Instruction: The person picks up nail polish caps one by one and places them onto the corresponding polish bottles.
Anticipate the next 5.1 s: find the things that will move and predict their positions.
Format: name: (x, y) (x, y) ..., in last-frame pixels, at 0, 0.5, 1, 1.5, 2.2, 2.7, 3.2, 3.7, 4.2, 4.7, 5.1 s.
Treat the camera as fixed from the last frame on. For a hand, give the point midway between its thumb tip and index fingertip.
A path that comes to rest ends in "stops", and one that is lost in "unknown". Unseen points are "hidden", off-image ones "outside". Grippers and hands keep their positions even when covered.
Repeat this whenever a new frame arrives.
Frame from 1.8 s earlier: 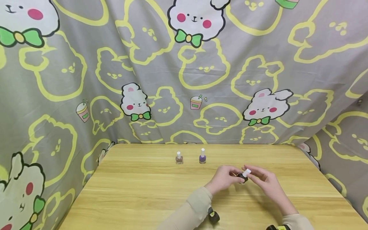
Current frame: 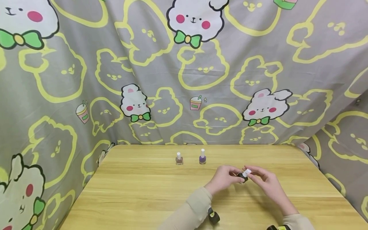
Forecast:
black nail polish bottle: (242, 178) (243, 179) (243, 179) (242, 177) (242, 179) (240, 179) (239, 176) (235, 168) (232, 164) (228, 164) (227, 162)
white nail polish cap: (247, 172) (249, 175) (248, 174) (247, 172) (246, 174) (245, 175) (243, 171) (238, 163) (234, 158) (230, 158) (229, 157)
left hand: (246, 179) (247, 181) (247, 181) (245, 179) (245, 179) (243, 180) (242, 177) (237, 168) (234, 164) (230, 165) (228, 164)
right hand: (249, 172) (250, 176) (250, 173) (248, 172) (248, 175) (248, 176) (249, 173) (258, 168) (268, 166) (273, 167) (271, 169)

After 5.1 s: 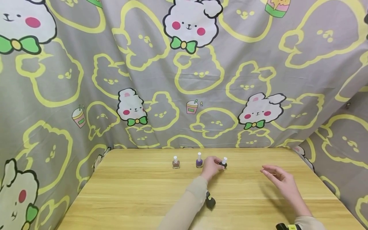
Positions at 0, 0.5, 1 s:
right hand: (266, 171) (261, 172) (255, 174)

